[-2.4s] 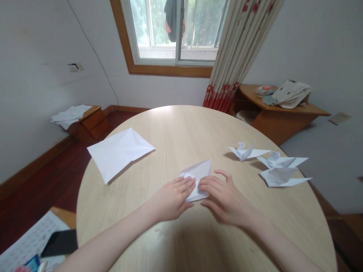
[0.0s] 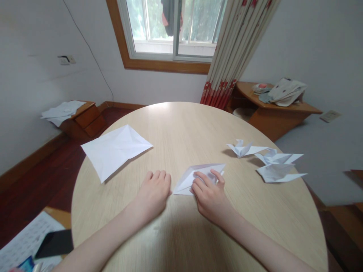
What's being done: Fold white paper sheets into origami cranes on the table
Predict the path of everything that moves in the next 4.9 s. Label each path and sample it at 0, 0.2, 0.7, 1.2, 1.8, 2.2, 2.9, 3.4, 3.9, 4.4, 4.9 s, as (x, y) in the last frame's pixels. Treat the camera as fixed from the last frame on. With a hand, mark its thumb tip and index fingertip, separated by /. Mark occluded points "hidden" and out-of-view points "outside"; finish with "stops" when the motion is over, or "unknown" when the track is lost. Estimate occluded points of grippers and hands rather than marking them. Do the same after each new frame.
partly folded white origami paper: (197, 180) (197, 180) (200, 179) (198, 176) (198, 176) (197, 174) (197, 175) (196, 187) (193, 213) stops
left hand: (167, 187)/(167, 188) (169, 184)/(176, 187) (185, 204)/(191, 202) (195, 210)/(195, 200) (196, 210)/(199, 199) (196, 212)/(199, 199) (198, 215)/(198, 201) (194, 200)/(194, 203) (189, 184)/(184, 187) (186, 175)/(182, 178) (182, 173)/(178, 180)
right hand: (196, 188)/(195, 192) (195, 187)/(194, 191) (200, 186)/(197, 186) (199, 180)/(224, 157) (200, 176)/(214, 153) (201, 175)/(208, 157) (204, 177)/(206, 161) (202, 176)/(203, 181) (195, 191)/(200, 200) stops

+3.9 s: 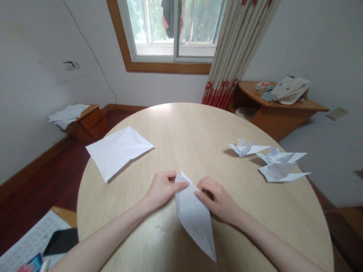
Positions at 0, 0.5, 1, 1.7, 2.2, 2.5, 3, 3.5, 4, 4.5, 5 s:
partly folded white origami paper: (194, 212) (195, 214) (195, 214) (206, 225) (193, 213) (185, 200) (186, 199) (192, 196) (192, 192) (189, 193) (187, 192)
left hand: (190, 183)/(185, 187) (186, 174)/(183, 177) (183, 173)/(179, 179) (191, 183)/(188, 191) (180, 172)/(180, 177) (173, 163)/(172, 169) (173, 163)/(173, 170) (195, 214)/(184, 201) (193, 202)/(183, 203) (188, 197)/(184, 197) (189, 197)/(181, 195)
right hand: (195, 190)/(201, 199) (196, 192)/(202, 200) (195, 191)/(201, 200) (192, 188)/(194, 194) (193, 187)/(195, 192) (192, 186)/(195, 190) (194, 185)/(194, 187) (198, 182)/(198, 177) (201, 179)/(198, 180) (195, 207)/(197, 206) (195, 199)/(199, 201)

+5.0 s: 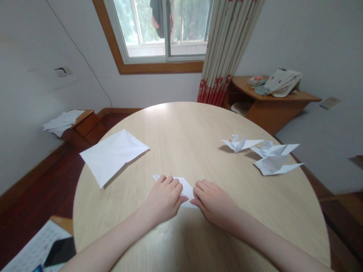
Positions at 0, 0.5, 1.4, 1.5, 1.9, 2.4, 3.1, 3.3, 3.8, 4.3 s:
partly folded white origami paper: (184, 192) (179, 188) (176, 189) (174, 188) (171, 182) (170, 181) (171, 182) (171, 181) (167, 181) (167, 180)
left hand: (186, 197)/(178, 195) (181, 191)/(172, 191) (183, 201)/(176, 199) (185, 202)/(178, 200) (184, 192)/(179, 195) (186, 190)/(180, 193) (187, 188)/(179, 193) (187, 187)/(179, 192) (189, 188)/(186, 187) (186, 185)/(182, 188)
right hand: (192, 198)/(197, 200) (191, 197)/(198, 197) (205, 200)/(203, 202) (204, 193)/(202, 199) (201, 183)/(201, 186) (197, 182)/(199, 180) (199, 180)/(200, 183) (198, 179)/(201, 183) (200, 183)/(199, 187) (200, 182)/(200, 186)

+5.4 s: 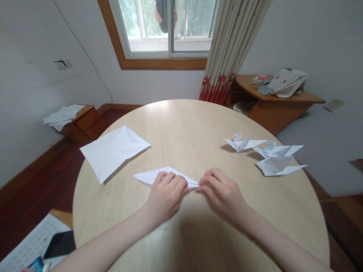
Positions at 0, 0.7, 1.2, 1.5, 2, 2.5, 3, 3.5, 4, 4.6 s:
partly folded white origami paper: (168, 178) (169, 178) (169, 178) (167, 181) (176, 179) (179, 178) (178, 178) (179, 178) (189, 183) (188, 182)
left hand: (190, 186)/(184, 189) (190, 186)/(185, 188) (187, 184)/(182, 187) (184, 182)/(182, 184) (185, 183)/(181, 182) (180, 180)/(175, 180) (177, 181)/(173, 180) (175, 181)/(166, 181) (184, 191)/(171, 192) (183, 185)/(166, 187)
right hand: (201, 182)/(201, 188) (201, 182)/(201, 189) (202, 181)/(205, 180) (199, 185)/(199, 181) (202, 181)/(205, 187) (203, 178)/(202, 181) (192, 205)/(182, 185) (189, 208)/(182, 187) (202, 195)/(197, 188) (195, 198)/(187, 185)

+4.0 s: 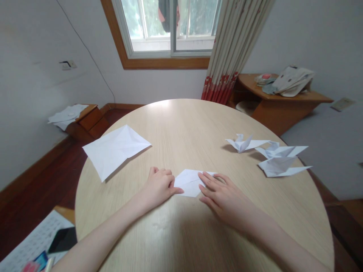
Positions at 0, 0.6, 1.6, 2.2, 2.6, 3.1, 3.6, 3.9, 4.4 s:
left hand: (184, 190)/(171, 192) (183, 184)/(167, 186) (164, 185)/(156, 182) (165, 184)/(161, 180) (189, 194)/(185, 189) (188, 191)/(183, 189) (187, 186)/(186, 189) (185, 183)/(186, 187) (187, 182)/(186, 185)
right hand: (202, 195)/(198, 188) (195, 198)/(187, 185) (194, 204)/(188, 186) (197, 210)/(185, 183) (194, 201)/(186, 178) (196, 196)/(188, 182) (193, 185)/(192, 189) (193, 183)/(194, 189) (194, 181)/(194, 184)

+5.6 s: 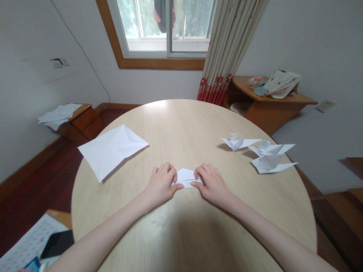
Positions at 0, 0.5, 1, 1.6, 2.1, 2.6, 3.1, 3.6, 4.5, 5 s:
left hand: (182, 184)/(175, 183) (174, 188)/(170, 182) (183, 184)/(185, 183) (180, 178)/(182, 177) (178, 181)/(187, 180) (176, 179)/(185, 181) (176, 183)/(184, 184) (184, 184)/(186, 185) (183, 179)/(182, 181) (179, 183)/(181, 178)
right hand: (192, 181)/(196, 180) (200, 182)/(203, 176) (196, 179)/(190, 166) (190, 188)/(187, 185) (197, 180)/(188, 170) (193, 188)/(184, 179) (192, 188)/(184, 180) (191, 184)/(185, 182) (189, 178)/(190, 180) (192, 181)/(194, 178)

